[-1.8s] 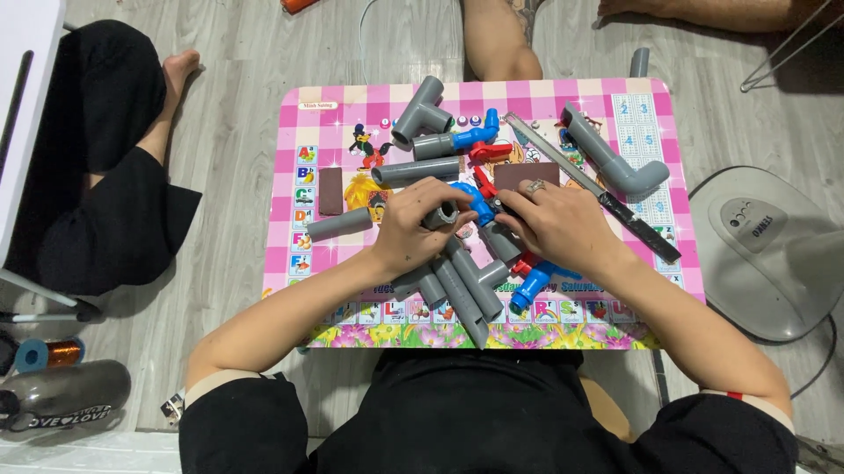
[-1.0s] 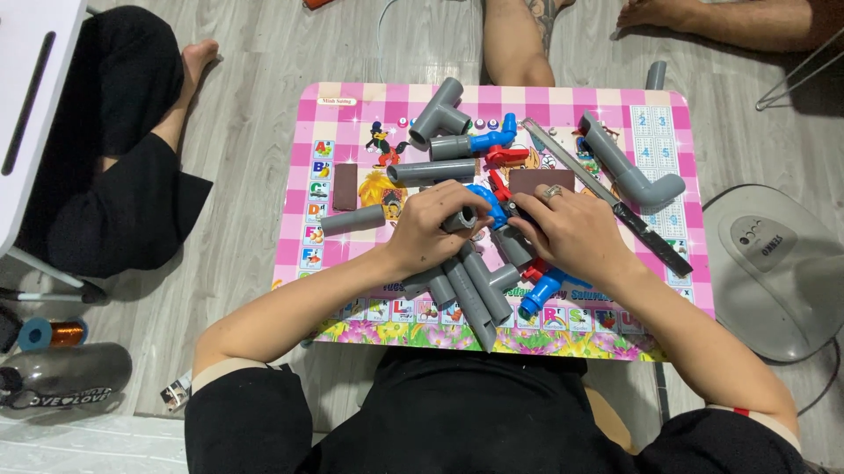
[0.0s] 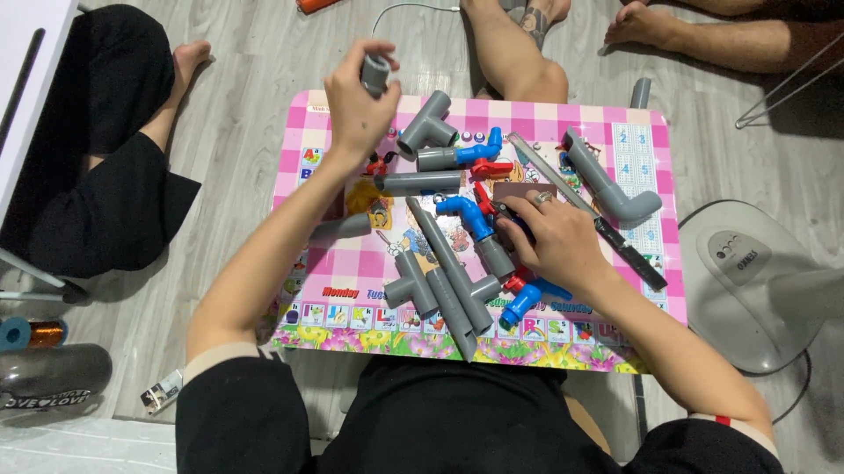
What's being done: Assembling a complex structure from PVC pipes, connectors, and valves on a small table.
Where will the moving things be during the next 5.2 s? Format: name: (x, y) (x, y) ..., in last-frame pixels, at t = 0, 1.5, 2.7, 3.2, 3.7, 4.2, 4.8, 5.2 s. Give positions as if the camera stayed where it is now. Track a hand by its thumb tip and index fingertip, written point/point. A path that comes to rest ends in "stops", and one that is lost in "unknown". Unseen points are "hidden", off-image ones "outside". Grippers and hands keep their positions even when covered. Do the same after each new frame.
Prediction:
short gray PVC pipe fitting: (374, 74) (460, 208) (461, 202) stops
small blue-handled cutting pliers: (512, 216) (506, 199) (507, 197) (508, 195) (508, 195) (507, 201) (512, 203) (513, 196)
left hand: (397, 80)/(395, 50) (468, 218)/(467, 186) (466, 213)/(470, 179) stops
right hand: (502, 221)/(509, 199) (496, 212)/(488, 187) (498, 207)/(492, 182) stops

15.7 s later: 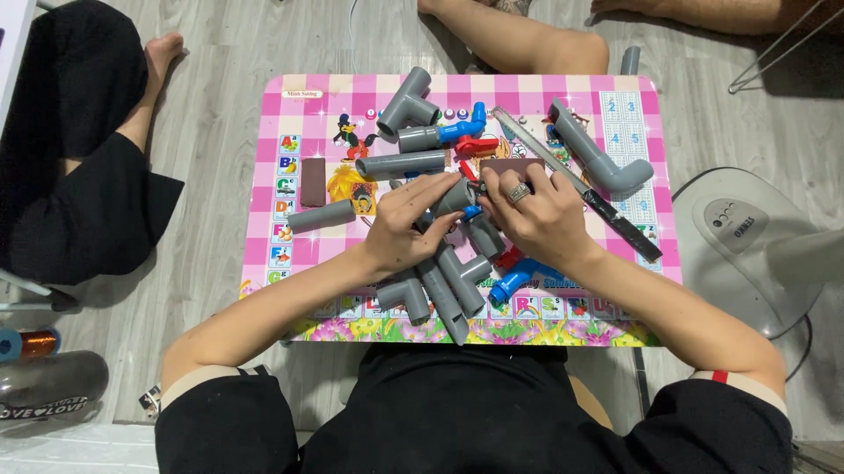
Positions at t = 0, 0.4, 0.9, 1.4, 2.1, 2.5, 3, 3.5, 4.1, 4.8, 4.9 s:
short gray PVC pipe fitting: (454, 198) (448, 195) (453, 192) (456, 196) (458, 206) (457, 199) (458, 199) (461, 202) (457, 199) (426, 181) (428, 183)
left hand: (461, 208)/(461, 174) (452, 205)/(459, 171) (459, 205)/(461, 165) (461, 209)/(466, 176) (464, 215)/(475, 186) (463, 211)/(465, 177) (462, 209)/(465, 175) (463, 210)/(471, 179) (455, 206)/(466, 171) (430, 195)/(456, 163) (430, 196)/(461, 169)

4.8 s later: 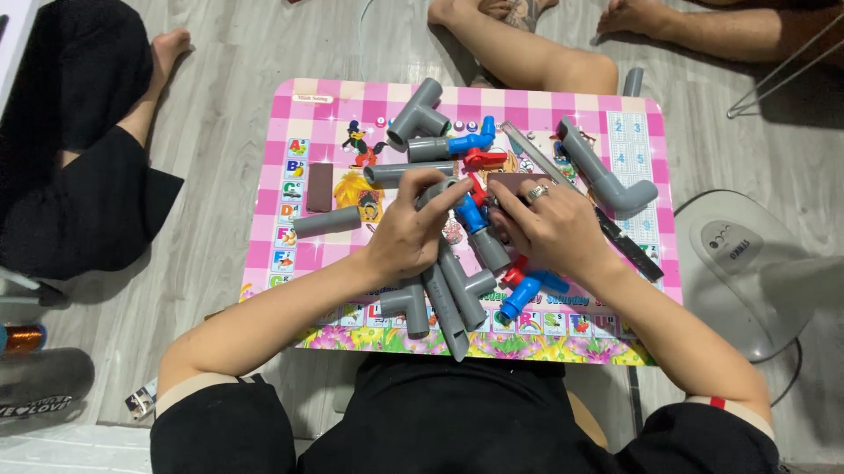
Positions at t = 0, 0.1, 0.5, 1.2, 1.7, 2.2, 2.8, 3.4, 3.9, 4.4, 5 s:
short gray PVC pipe fitting: (437, 194) (438, 196) (440, 193) (440, 199) (439, 196) (439, 193) (440, 192) (444, 203) (447, 197) (457, 203) (452, 206)
small blue-handled cutting pliers: (508, 199) (509, 198) (531, 181) (513, 189) (510, 189) (511, 188) (520, 181) (524, 186) (508, 186) (511, 193) (550, 150)
left hand: (440, 208)/(468, 178) (440, 209)/(472, 184) (439, 206)/(477, 187) (449, 230)/(460, 206) (443, 226)/(455, 202) (441, 224)/(456, 199) (440, 224)/(455, 198) (442, 221)/(460, 187) (445, 217)/(450, 173) (460, 215)/(466, 179) (458, 217)/(470, 178)
right hand: (495, 209)/(493, 181) (496, 202)/(496, 175) (518, 187)/(510, 162) (513, 201)/(496, 175) (508, 203)/(495, 180) (509, 202)/(497, 178) (511, 189)/(503, 166) (513, 193)/(508, 169) (501, 196)/(494, 175) (500, 194)/(499, 179) (534, 159)/(533, 166)

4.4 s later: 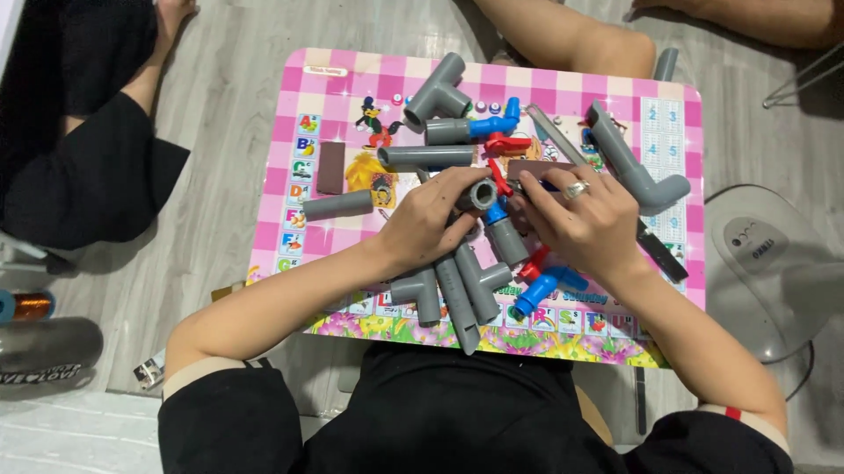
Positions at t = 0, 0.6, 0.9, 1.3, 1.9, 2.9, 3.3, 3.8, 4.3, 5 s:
small blue-handled cutting pliers: (537, 188) (581, 142) (566, 164) (528, 208) stops
left hand: (478, 209)/(488, 171) (476, 211)/(493, 171) (468, 221)/(482, 167) (472, 212)/(480, 180) (475, 213)/(486, 183) (475, 215)/(487, 181) (477, 217)/(489, 183) stops
right hand: (524, 189)/(525, 172) (562, 151)/(561, 159) (544, 173)/(545, 148) (525, 213)/(533, 207) (515, 209)/(521, 203) stops

